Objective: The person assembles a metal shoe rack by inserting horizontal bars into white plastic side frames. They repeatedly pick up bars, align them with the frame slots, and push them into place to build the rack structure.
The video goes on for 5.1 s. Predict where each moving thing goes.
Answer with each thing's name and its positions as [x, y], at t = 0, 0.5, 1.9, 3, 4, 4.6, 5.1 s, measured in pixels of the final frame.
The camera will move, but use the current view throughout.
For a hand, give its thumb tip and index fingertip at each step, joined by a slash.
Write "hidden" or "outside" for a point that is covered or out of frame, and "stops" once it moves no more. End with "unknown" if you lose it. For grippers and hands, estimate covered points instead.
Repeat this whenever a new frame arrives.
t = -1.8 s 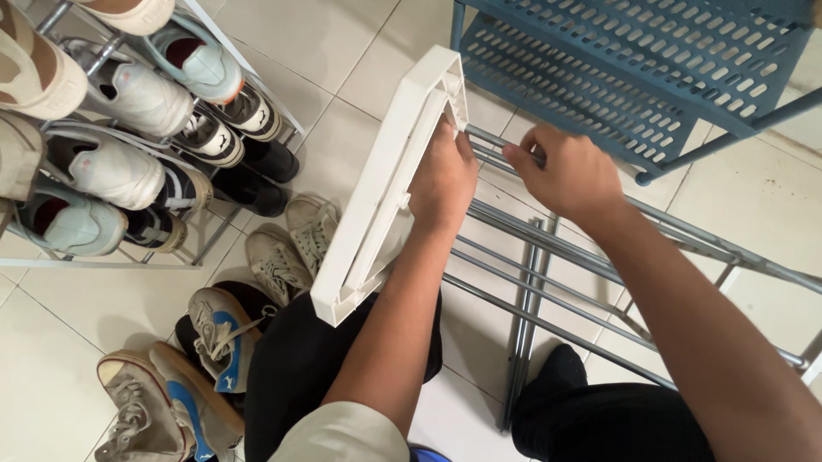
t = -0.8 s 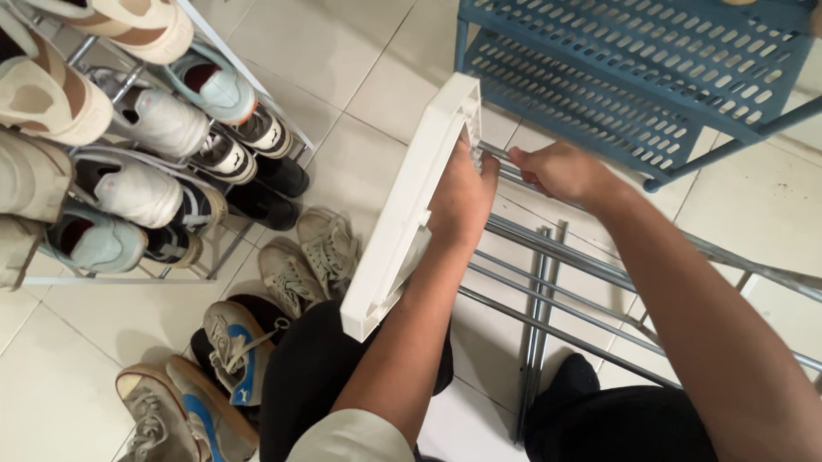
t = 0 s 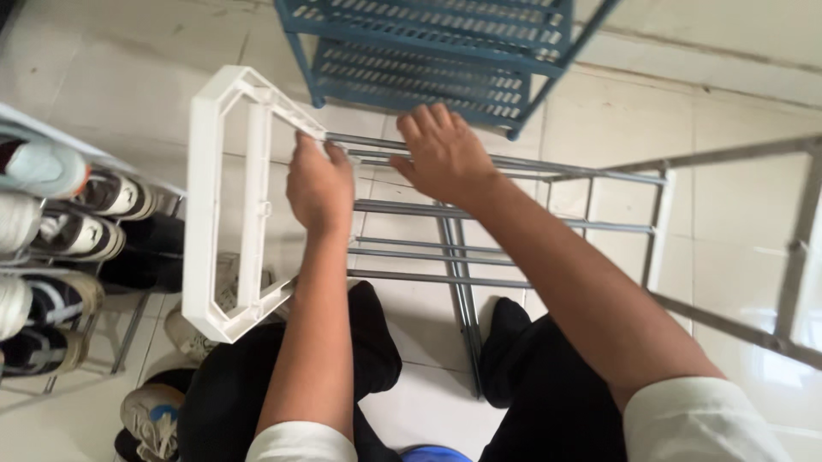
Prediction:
white-sided shoe rack with metal bars: [475, 218] [484, 225] [481, 258] [479, 256] [477, 250] stops
gray metal bar: [495, 160] [488, 164] [484, 192] [482, 195] [476, 187] [473, 191] [476, 195]
left hand: [333, 145]/[316, 132] [337, 157]/[318, 149] [628, 189]/[644, 158] [653, 178]/[621, 176] [662, 168]/[645, 165] [641, 176]/[633, 176] [641, 179]/[637, 176]
right hand: [395, 162]/[412, 126] [607, 194]/[614, 201] [681, 163]/[679, 163] [677, 168]/[673, 170] [681, 164]/[673, 168] [667, 170]/[649, 171] [660, 172]/[649, 170]

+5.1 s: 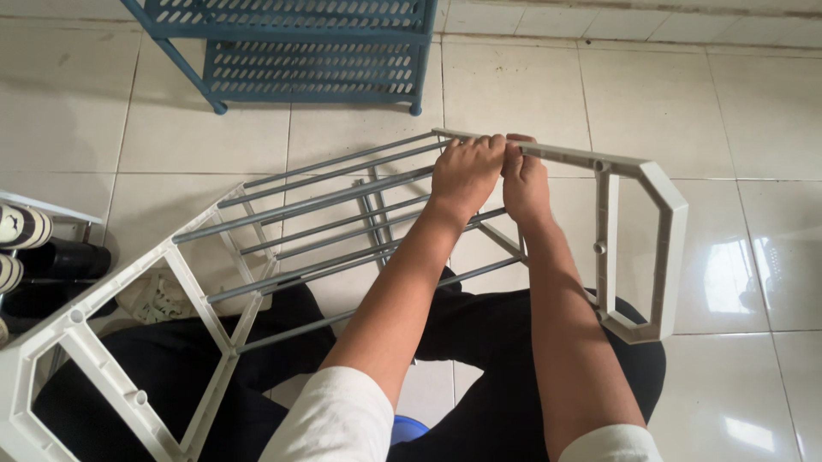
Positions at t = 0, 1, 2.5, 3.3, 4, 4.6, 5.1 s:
white-sided shoe rack with metal bars: [353, 250] [360, 251] [353, 257] [349, 259] [323, 214] [311, 175] [308, 169]
gray metal bar: [344, 194] [330, 187] [331, 192] [324, 192] [337, 275] [326, 221] [325, 193]
left hand: [495, 153]/[493, 151] [196, 210]/[142, 225] [213, 203]/[161, 220] [226, 204]/[153, 224] [225, 166]/[120, 165] [321, 240]/[329, 211] [335, 242]/[337, 197]
right hand: [512, 144]/[509, 141] [485, 133]/[505, 144] [489, 138]/[522, 146] [484, 145]/[498, 168] [369, 231]/[391, 180] [373, 204]/[368, 194] [401, 240]/[408, 207]

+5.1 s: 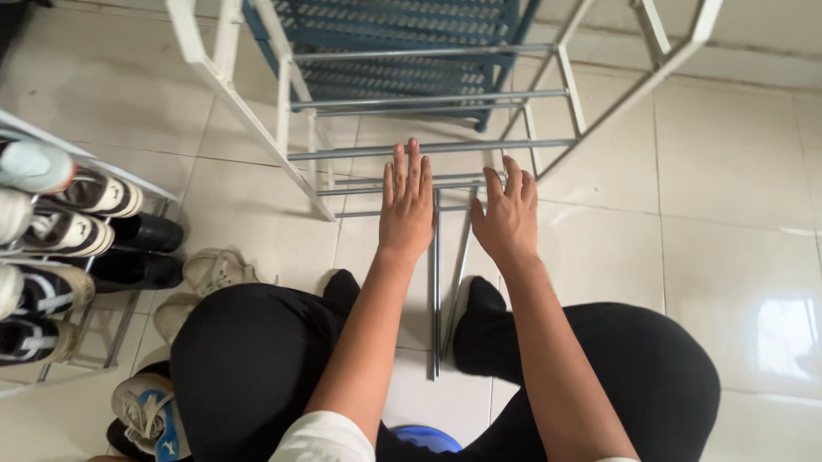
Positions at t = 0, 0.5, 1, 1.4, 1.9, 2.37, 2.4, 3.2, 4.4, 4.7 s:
gray metal bar: [430, 149] [430, 149] [430, 149] [430, 149] [430, 149] [430, 149] [430, 149] [430, 149] [445, 144] [447, 150]
gray metal bar: [459, 269] [459, 269] [466, 242] [461, 245] [486, 260] [640, 165] [667, 156] hidden [364, 114] [362, 127]
left hand: [416, 198]/[426, 154] [430, 254]/[424, 214] [423, 264]/[410, 235] [430, 266]/[417, 245] [444, 259]/[435, 247] [481, 254]/[473, 260] [483, 248]/[475, 256] [312, 159]/[295, 152] [243, 94]/[222, 98] [247, 105]/[219, 97]
right hand: [479, 202]/[490, 170] [473, 238]/[478, 230] [457, 269]/[466, 263] [456, 270]/[464, 264] [468, 293]/[486, 280] [550, 215]/[574, 203] [560, 208]/[585, 194] [616, 4]/outside [409, 109]/[414, 85] [411, 104]/[415, 77]

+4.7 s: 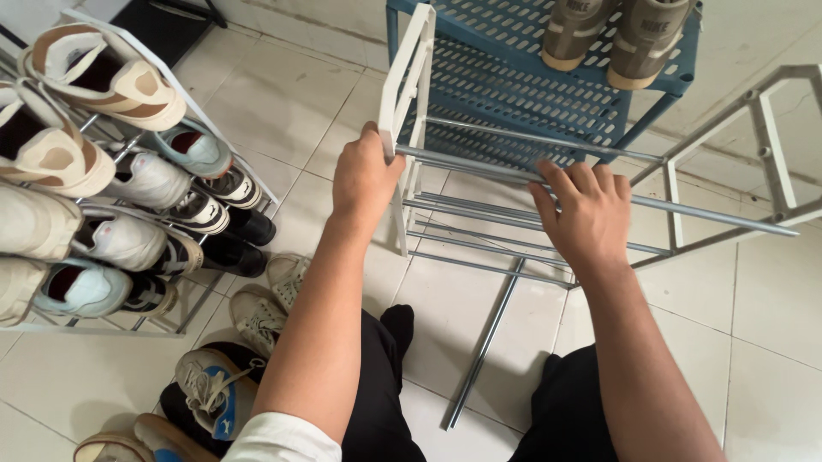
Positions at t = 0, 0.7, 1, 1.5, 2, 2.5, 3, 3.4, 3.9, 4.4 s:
gray metal bar: [593, 191] [582, 212] [594, 206] [589, 198] [595, 192] [591, 182] [582, 184] [578, 183] [573, 197] [581, 199]
left hand: [401, 154]/[383, 143] [395, 173]/[394, 152] [399, 174]/[392, 155] [402, 174]/[397, 150] [433, 184]/[399, 121] [430, 180]/[410, 166] [410, 179]/[394, 169] [413, 180]/[395, 167] [406, 182]/[380, 180] [407, 197]/[389, 182]
right hand: [534, 185]/[543, 166] [533, 210]/[553, 200] [535, 200]/[556, 202] [537, 184]/[549, 200] [523, 177]/[536, 185] [521, 181]/[537, 177] [477, 184]/[484, 172] [452, 180]/[474, 175] [440, 185]/[445, 167] [428, 185]/[445, 186]

